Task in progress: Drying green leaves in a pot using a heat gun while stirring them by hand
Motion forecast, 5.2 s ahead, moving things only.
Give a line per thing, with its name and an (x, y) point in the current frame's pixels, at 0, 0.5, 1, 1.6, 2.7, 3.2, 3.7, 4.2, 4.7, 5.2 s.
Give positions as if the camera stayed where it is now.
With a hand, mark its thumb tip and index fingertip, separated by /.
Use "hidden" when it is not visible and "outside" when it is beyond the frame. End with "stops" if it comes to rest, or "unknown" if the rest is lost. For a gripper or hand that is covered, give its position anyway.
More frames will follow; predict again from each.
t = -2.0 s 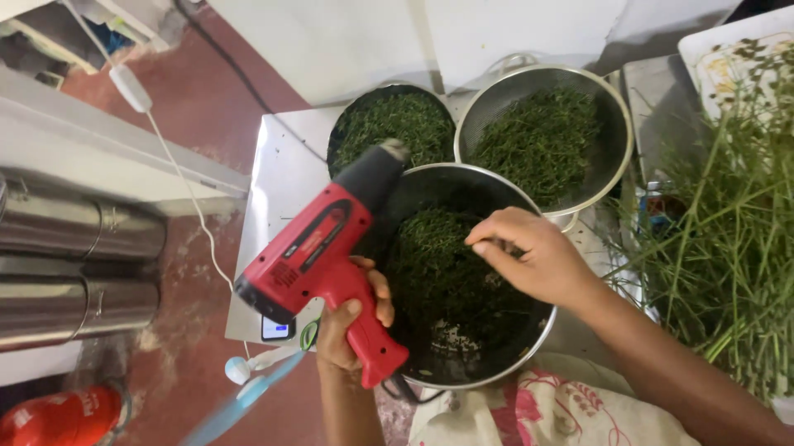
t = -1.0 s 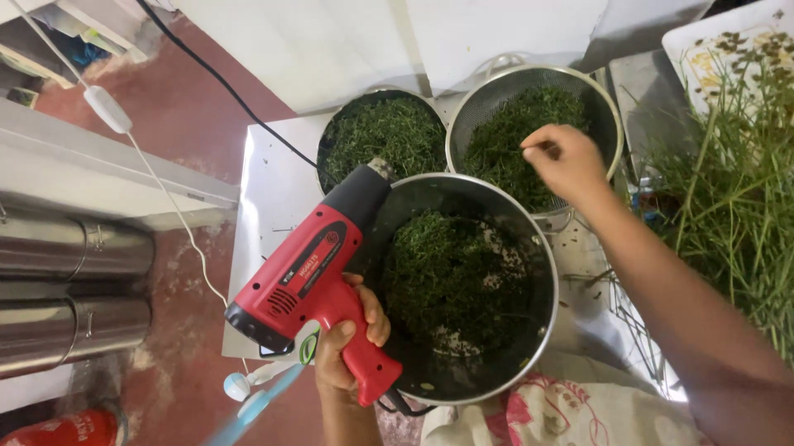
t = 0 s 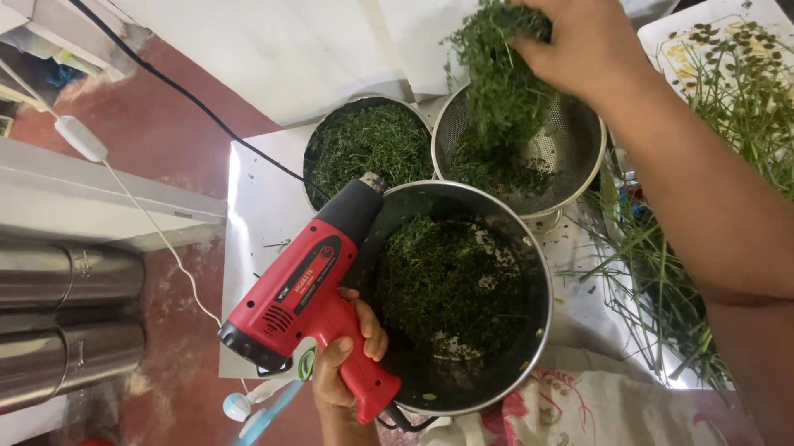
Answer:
red heat gun: (306, 285) (306, 284) (308, 282) (309, 282) (313, 279) (314, 281) (415, 193) (496, 124) (491, 134) (491, 132)
loose bunch of green leaves: (502, 81) (508, 149) (516, 119) (517, 137) (511, 145) (518, 143) (558, 143) stops
left hand: (349, 341)/(355, 295) (351, 339)/(357, 296) (351, 336)/(357, 293) (352, 334)/(357, 293) (353, 336)/(359, 294) (355, 336)/(360, 295) (415, 272)/(444, 228) (517, 165)/(514, 149) (510, 165)/(508, 158) (506, 161)/(510, 160)
right hand: (517, 39)/outside (546, 131)/(527, 126) (540, 90)/(527, 63) (543, 89)/(520, 49) (480, 137)/(477, 140) (502, 170)/(491, 168) (576, 141)/(565, 138) (578, 154)/(576, 152) (568, 164)/(565, 158) (572, 165)/(570, 157)

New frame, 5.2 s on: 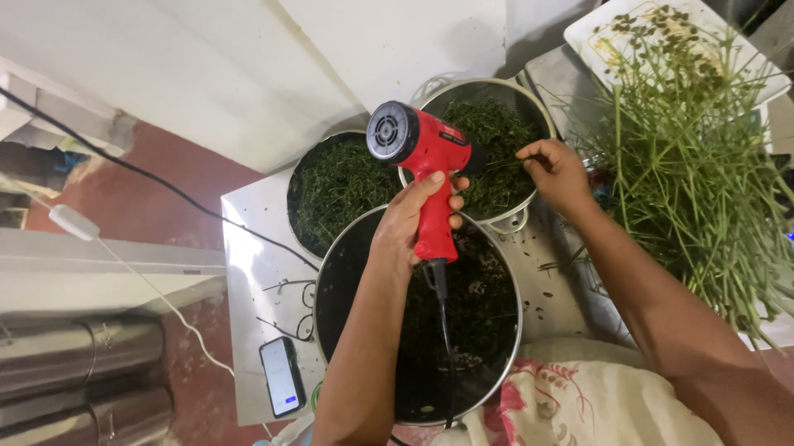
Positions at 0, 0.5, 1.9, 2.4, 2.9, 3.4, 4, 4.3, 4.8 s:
red heat gun: (429, 151) (430, 149) (413, 153) (396, 152) (395, 150) (395, 150) (394, 153) (390, 152) (354, 149)
loose bunch of green leaves: (491, 154) (491, 154) (478, 151) (473, 156) (471, 143) (461, 119) (472, 156) (471, 152) (467, 164)
left hand: (446, 174)/(454, 171) (447, 169)/(454, 168) (442, 173)/(437, 172) (426, 170)/(425, 171) (423, 169)/(425, 172) (423, 169)/(423, 171) (419, 167)/(424, 168) (417, 167)/(418, 166) (377, 173)/(385, 162)
right hand: (525, 163)/(521, 156) (516, 166)/(514, 158) (501, 143)/(493, 115) (492, 133)/(480, 107) (491, 120)/(476, 98) (491, 118)/(471, 105) (483, 140)/(470, 110) (481, 149)/(468, 120) (483, 160)/(474, 120)

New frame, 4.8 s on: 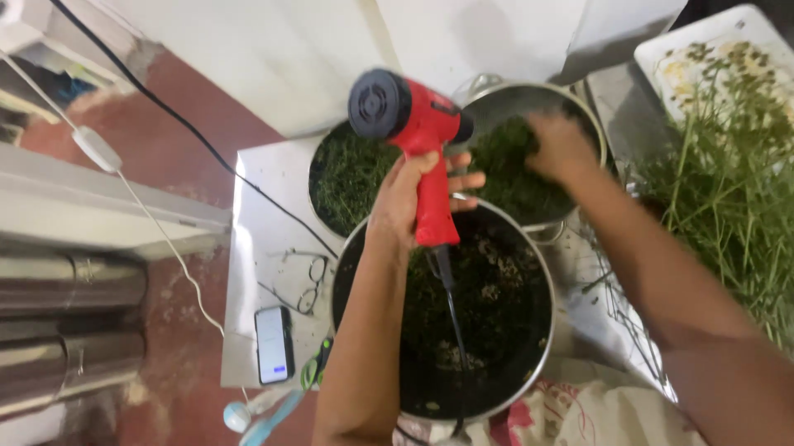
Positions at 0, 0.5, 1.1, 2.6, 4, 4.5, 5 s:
red heat gun: (417, 124) (392, 122) (399, 119) (418, 125) (417, 121) (431, 127) (431, 129)
loose bunch of green leaves: (511, 164) (519, 129) (509, 152) (496, 161) (513, 146) (512, 164) (526, 157)
left hand: (439, 154)/(443, 144) (411, 154)/(421, 146) (418, 160)/(427, 148) (441, 166)/(439, 155) (437, 168)/(440, 156) (450, 178)/(450, 161) (441, 183)/(457, 163)
right hand: (527, 163)/(526, 120) (520, 105)/(536, 54) (520, 87)/(525, 49) (507, 168)/(515, 136) (539, 95)/(523, 84) (534, 156)/(534, 134) (574, 114)/(573, 90)

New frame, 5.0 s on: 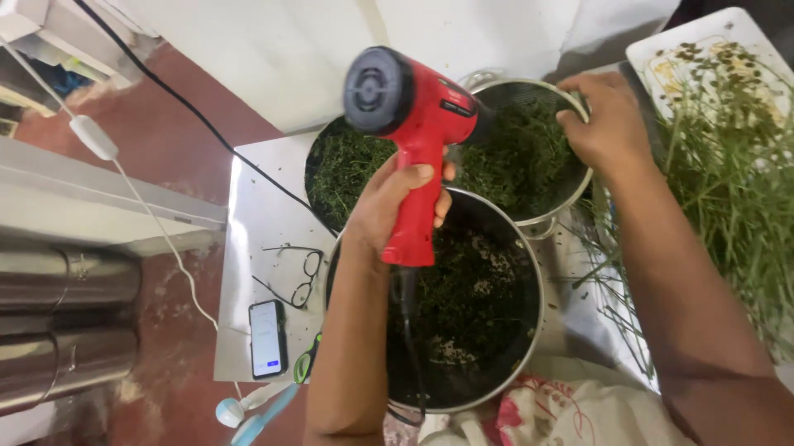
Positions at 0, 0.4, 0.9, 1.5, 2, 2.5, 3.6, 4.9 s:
red heat gun: (419, 120) (329, 286) (346, 316) (333, 329) (334, 329) (335, 329) (362, 375) (326, 413)
clump of dark green leaves: (453, 287) (453, 287) (433, 278) (429, 286) (417, 275) (416, 275) (455, 286) (441, 294)
left hand: (428, 173)/(445, 154) (335, 370)/(366, 323) (372, 367)/(373, 337) (367, 371)/(371, 356) (364, 373)/(371, 362) (362, 373)/(374, 358) outside/(407, 421) outside
right hand: (561, 110)/(560, 87) (563, 134)/(560, 130) (459, 325)/(461, 336) (448, 317)/(461, 318) (476, 282)/(398, 229) (428, 255)/(384, 236) (438, 205)/(410, 209) (431, 289)/(421, 285)

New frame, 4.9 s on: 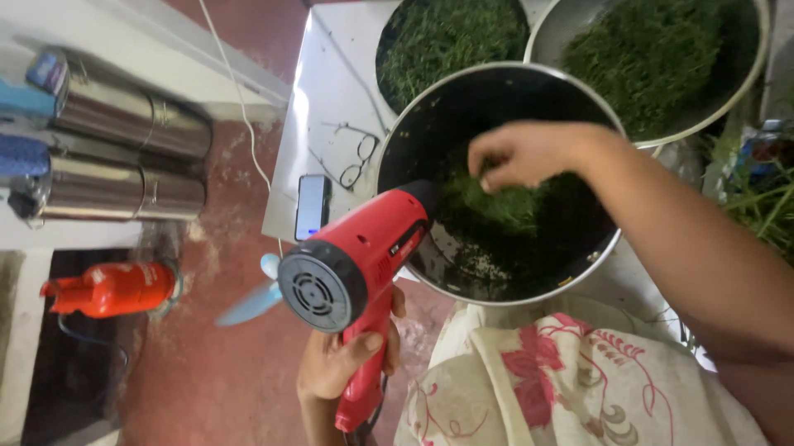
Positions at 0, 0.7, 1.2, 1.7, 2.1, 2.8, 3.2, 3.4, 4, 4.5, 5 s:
red heat gun: (359, 263) (371, 259) (333, 275) (340, 269) (390, 252) (395, 227) (473, 198) (483, 170) (460, 185) (433, 194) (496, 176)
clump of dark green leaves: (496, 198) (483, 202) (483, 215) (483, 242) stops
left hand: (385, 340)/(398, 314) (393, 330)/(402, 313) (348, 348)/(363, 353) (359, 344)/(367, 331) (397, 312)/(411, 299) (399, 285)/(413, 278) (453, 261)/(470, 236) (465, 239)/(466, 221) (442, 249)/(443, 237) (423, 252)/(415, 239) (475, 243)/(482, 229)
right hand: (488, 188)/(478, 182) (522, 201)/(480, 170) (534, 203)/(482, 175) (502, 147)/(473, 122) (530, 88)/(522, 80) (531, 81)/(524, 82) (550, 66)/(543, 62) (560, 51)/(559, 51) (571, 54)/(563, 53) (570, 57)/(560, 50) (585, 46)/(576, 47)

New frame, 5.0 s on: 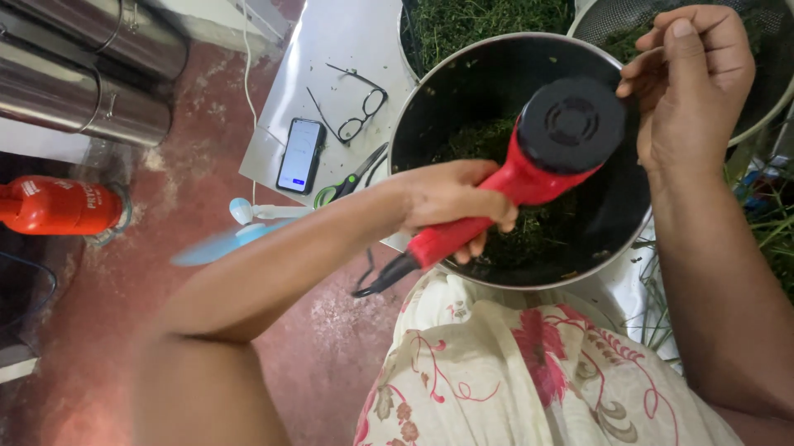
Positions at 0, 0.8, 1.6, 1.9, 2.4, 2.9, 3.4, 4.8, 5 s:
red heat gun: (546, 151) (413, 143) (351, 166) (368, 167) (362, 164) (364, 165) (345, 176) (328, 173) (324, 168)
clump of dark green leaves: (521, 223) (495, 193) (509, 159) (503, 177) (524, 147) (492, 189) (499, 182) (500, 151) (539, 142)
left hand: (509, 218)/(511, 206) (400, 212)/(424, 184) (346, 244)/(374, 234) (358, 245)/(383, 231) (357, 243)/(382, 232) (359, 242)/(378, 228) (346, 253)/(356, 247) (329, 257)/(348, 253) (326, 254)/(349, 245)
right hand: (676, 29)/(662, 29) (524, 206)/(518, 190) (608, 172)/(565, 128) (581, 160)/(552, 109) (571, 120)/(581, 75) (531, 179)/(546, 163) (534, 166)/(529, 137) (544, 156)/(517, 117) (672, 144)/(670, 136)

